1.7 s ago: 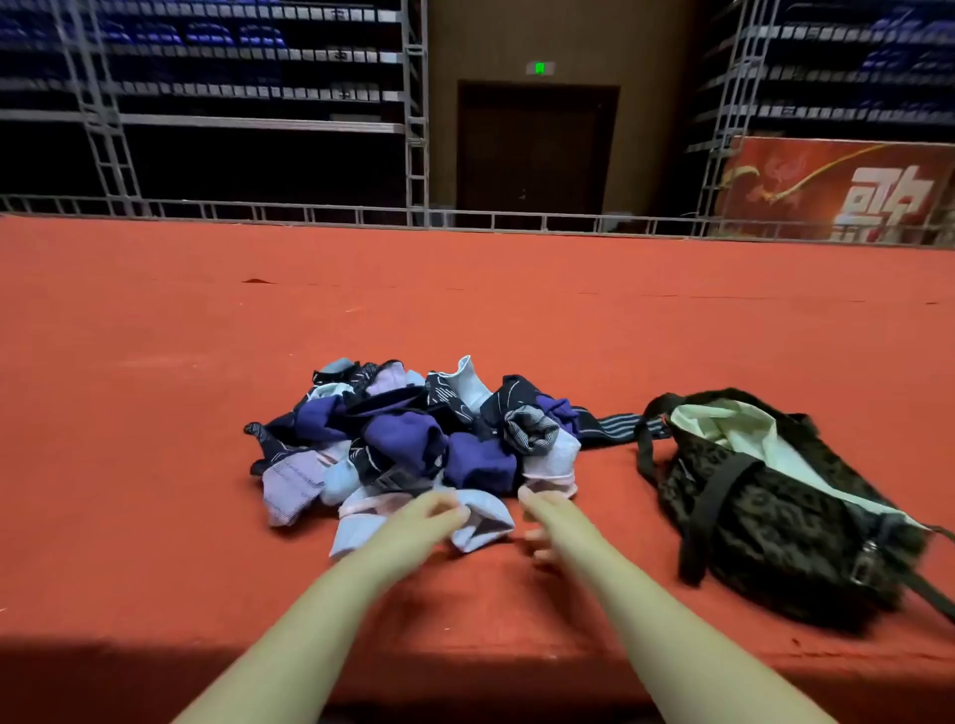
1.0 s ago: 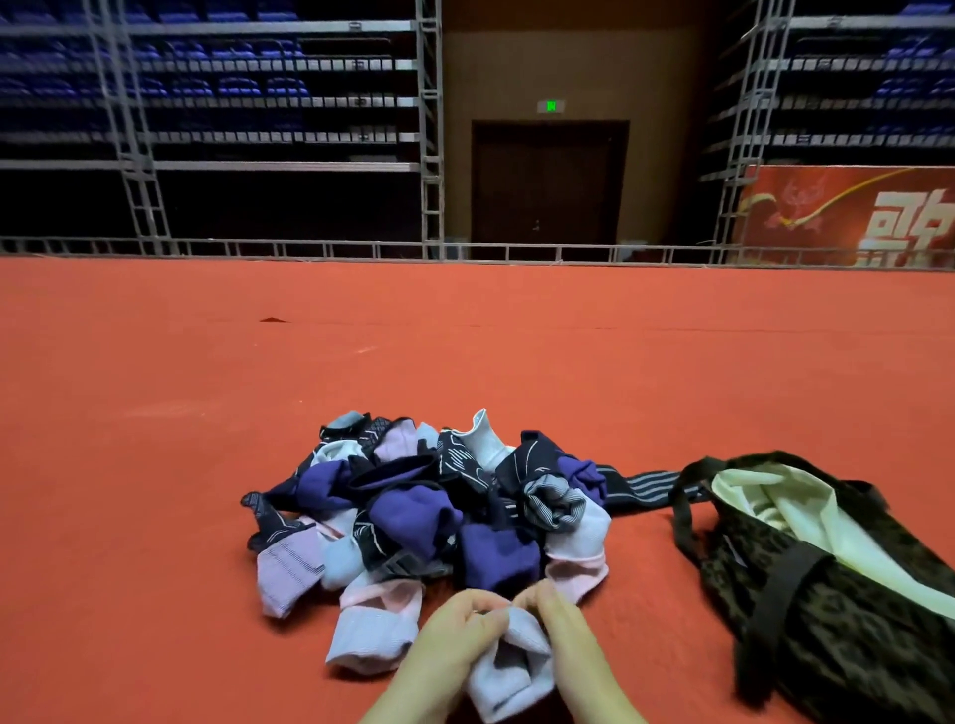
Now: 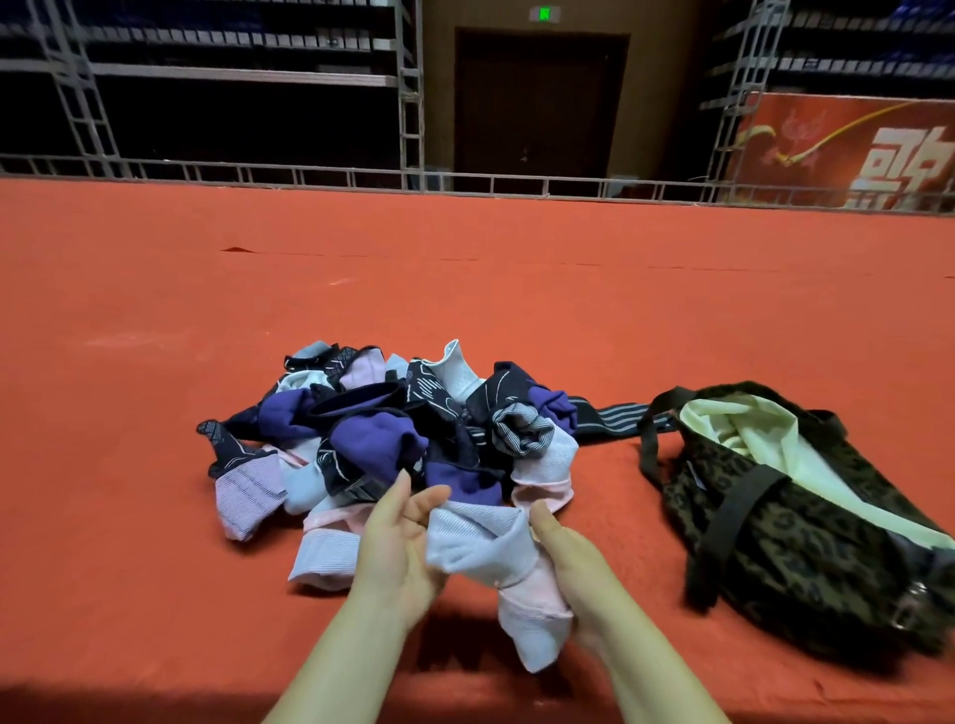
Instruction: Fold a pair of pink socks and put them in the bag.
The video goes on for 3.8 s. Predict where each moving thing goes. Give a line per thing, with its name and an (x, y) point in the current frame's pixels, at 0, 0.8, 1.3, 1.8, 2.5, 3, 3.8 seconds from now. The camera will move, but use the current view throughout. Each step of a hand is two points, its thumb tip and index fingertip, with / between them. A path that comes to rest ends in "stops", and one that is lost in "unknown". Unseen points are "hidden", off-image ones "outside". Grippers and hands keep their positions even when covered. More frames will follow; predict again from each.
pink sock: (504, 567) (497, 590) (496, 579) (502, 585) (506, 621) (489, 586) (510, 548)
left hand: (410, 469)/(449, 500) (492, 553)/(486, 542) (448, 500)/(485, 518) (477, 516)/(463, 547) (497, 543)/(497, 560) (453, 576)/(461, 549) (493, 586)/(461, 557)
right hand: (519, 513)/(482, 543) (494, 514)/(467, 541) (513, 550)/(508, 578) (514, 562)/(518, 585) (519, 582)/(537, 603) (506, 555)/(518, 587) (500, 569)/(485, 564)

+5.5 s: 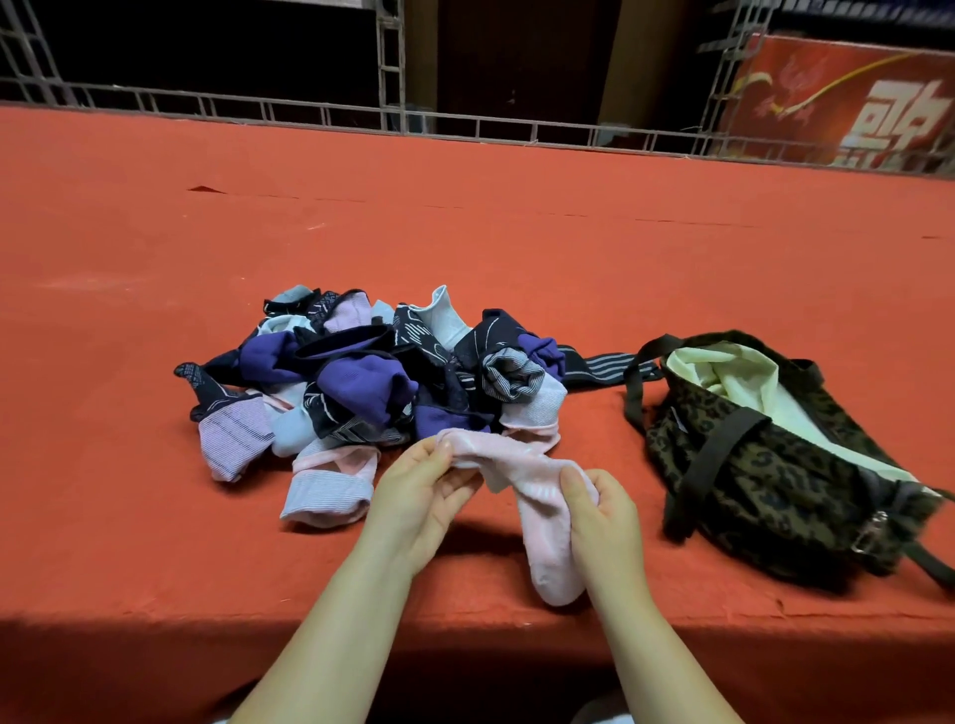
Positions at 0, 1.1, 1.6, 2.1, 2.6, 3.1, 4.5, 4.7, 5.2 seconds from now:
pink sock: (534, 493) (528, 491) (535, 468) (547, 494) (518, 474) (523, 449) (547, 552) (545, 547) (544, 541)
left hand: (455, 444)/(468, 442) (437, 390)/(464, 413) (438, 420)/(453, 421) (425, 410)/(436, 427) (479, 425)/(481, 411) (517, 423)/(504, 390) (538, 570)/(541, 545) (533, 631)/(538, 553) (511, 552)/(516, 537)
right hand: (568, 471)/(567, 500) (569, 459)/(576, 491) (584, 439)/(559, 468) (566, 428)/(544, 452) (519, 501)/(536, 479) (565, 380)/(542, 383) (550, 491)/(566, 472) (571, 623)/(552, 555) (578, 568)/(571, 567)

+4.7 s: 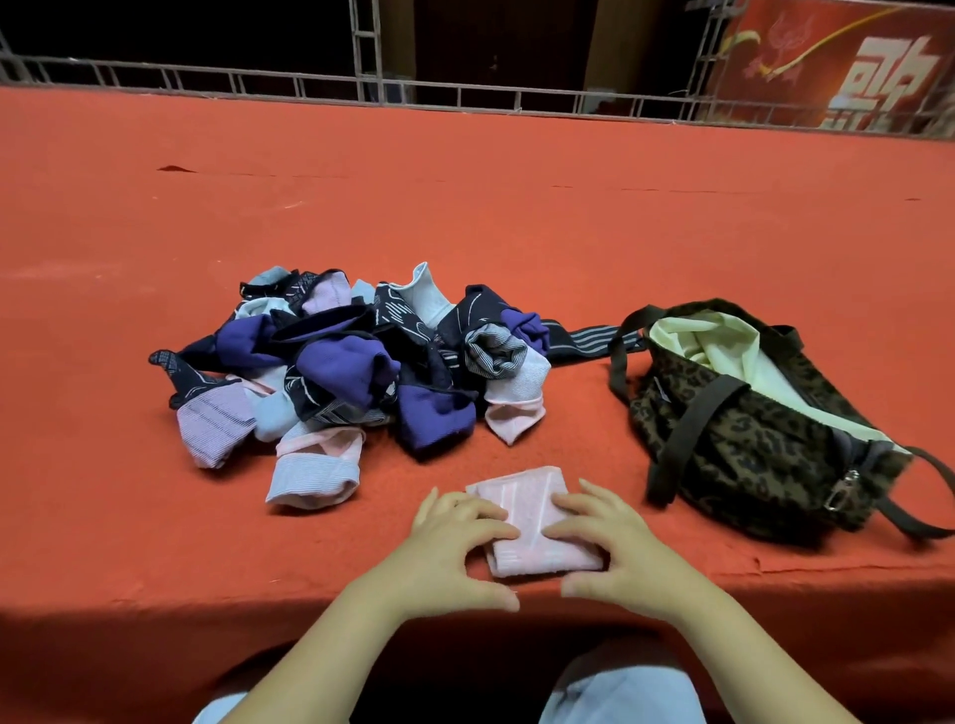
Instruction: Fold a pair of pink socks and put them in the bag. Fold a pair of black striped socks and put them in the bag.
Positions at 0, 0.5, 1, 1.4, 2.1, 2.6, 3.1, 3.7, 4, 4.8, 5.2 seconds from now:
pink sock: (530, 521) (528, 514) (512, 511) (544, 472) (706, 373) (717, 391) (711, 387) (725, 384) stops
black sock with white stripes: (486, 340) (486, 340) (486, 340) (486, 340) (486, 340) (486, 340) (486, 340) (486, 340) (486, 340) (473, 397) (469, 453)
left hand: (519, 601)/(524, 527) (496, 526)/(503, 512) (485, 488)/(467, 488) (519, 449)/(509, 446) (706, 344)/(694, 349) (716, 371)/(691, 376) (715, 380)/(696, 386) (562, 405)/(570, 412) (488, 386)/(496, 391) (484, 371)/(482, 370) (445, 387)/(448, 398)
right hand: (555, 592)/(538, 527) (562, 539)/(556, 539) (540, 475)/(558, 485) (575, 437)/(579, 450) (728, 354)/(716, 363) (737, 366)/(736, 389) (729, 391)/(719, 401) (624, 361)/(618, 366) (522, 347)/(529, 332) (510, 352)/(500, 345) (472, 387)/(451, 418)

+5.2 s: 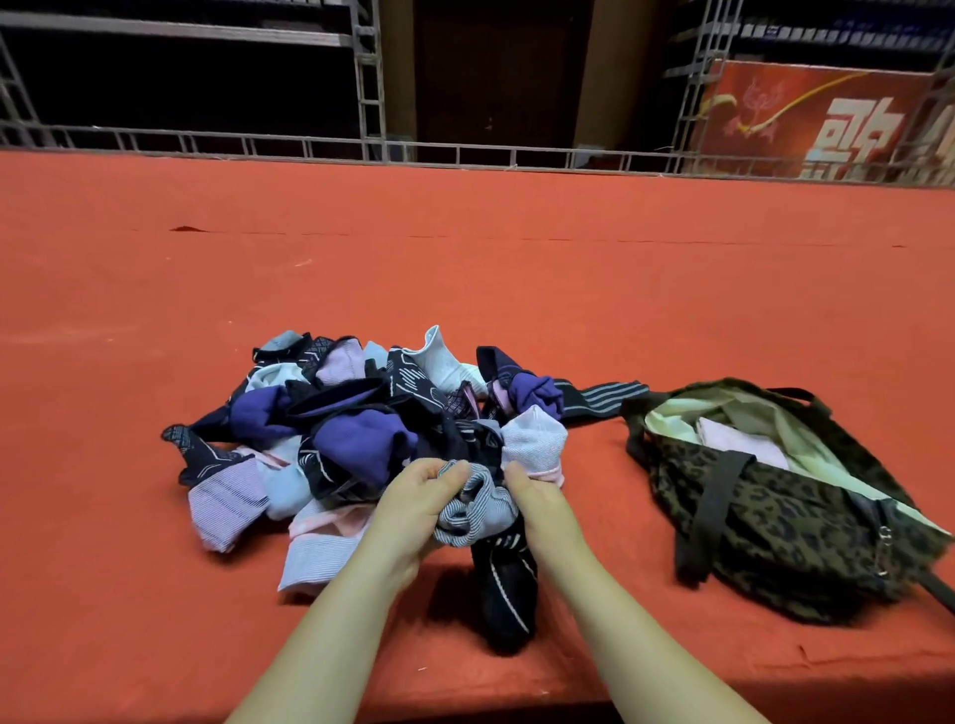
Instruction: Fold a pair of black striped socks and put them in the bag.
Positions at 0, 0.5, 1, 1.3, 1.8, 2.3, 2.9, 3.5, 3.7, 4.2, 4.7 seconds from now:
black sock with white stripes: (489, 530) (519, 555) (512, 576) (516, 583) (525, 577) (521, 565) (535, 567) (515, 567) (516, 546) (510, 537) (517, 540)
left hand: (465, 463)/(469, 475) (455, 454)/(457, 465) (489, 508)/(485, 487) (485, 506)/(477, 519) (454, 485)/(475, 500) (425, 467)/(452, 477) (463, 467)/(455, 500) (481, 451)/(480, 458) (477, 417)/(470, 433) (487, 483)/(492, 475) (505, 496)/(477, 421)
right hand: (493, 463)/(472, 495) (511, 477)/(513, 519) (496, 488)/(474, 513) (498, 501)/(471, 521) (506, 506)/(499, 543) (515, 558)/(511, 565) (549, 509)/(523, 537) (514, 514)/(493, 511) (519, 476)/(517, 482) (550, 450)/(521, 454) (556, 458)/(553, 450)

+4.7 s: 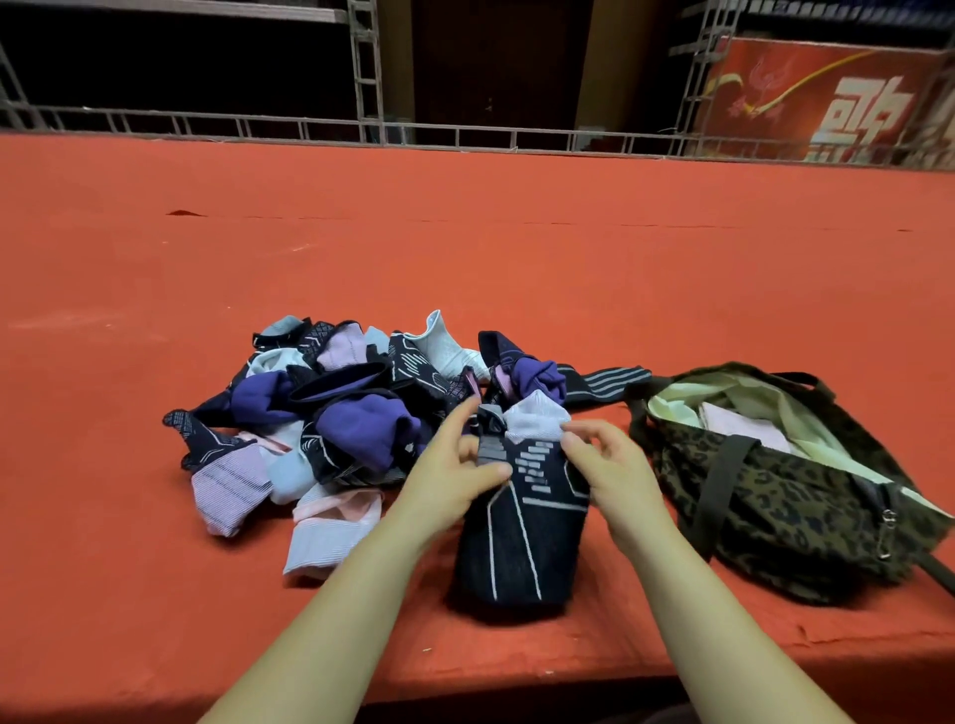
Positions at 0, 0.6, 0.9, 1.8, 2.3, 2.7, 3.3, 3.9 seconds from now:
black sock with white stripes: (521, 519) (505, 550) (506, 573) (501, 582) (586, 515) (830, 379) (799, 439) (802, 443)
left hand: (509, 476)/(481, 401) (495, 595)/(490, 531) (503, 604)/(499, 573) (479, 547)/(454, 543) (544, 487)/(528, 482) (745, 396)/(723, 358) (749, 446)/(734, 455) (743, 443)/(742, 454)
right hand: (560, 438)/(557, 430) (527, 599)/(528, 539) (535, 605)/(528, 567) (526, 532)/(552, 551) (593, 478)/(609, 471) (793, 387)/(784, 390) (777, 450)/(799, 470) (782, 446)/(800, 452)

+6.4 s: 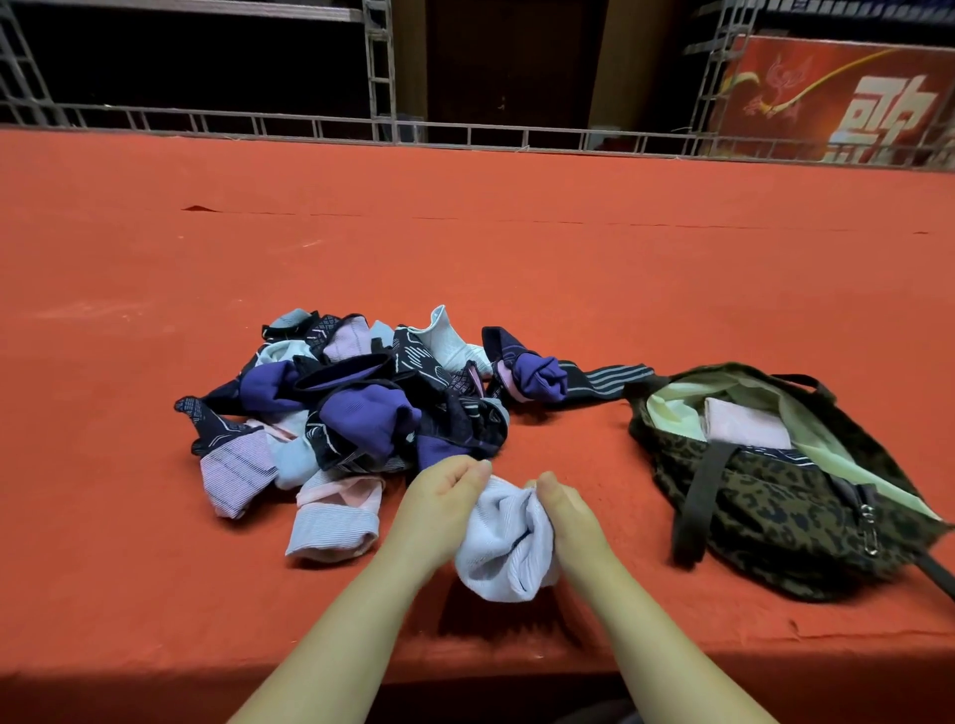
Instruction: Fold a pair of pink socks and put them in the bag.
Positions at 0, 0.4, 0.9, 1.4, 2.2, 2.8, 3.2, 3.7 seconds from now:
pink sock: (506, 540) (498, 531) (501, 533) (497, 540) (503, 552) (492, 544) (477, 581) (473, 503)
left hand: (489, 461)/(483, 498) (435, 448)/(449, 470) (452, 459)/(446, 474) (497, 522)/(480, 522) (454, 466)/(445, 444) (458, 429)/(446, 426) (452, 422)/(449, 432) (439, 462)/(422, 463)
right hand: (526, 478)/(528, 517) (512, 480)/(501, 514) (513, 490)/(513, 519) (498, 499)/(476, 491) (515, 497)/(509, 487) (462, 453)/(456, 444) (454, 467)/(471, 477) (518, 395)/(512, 439)

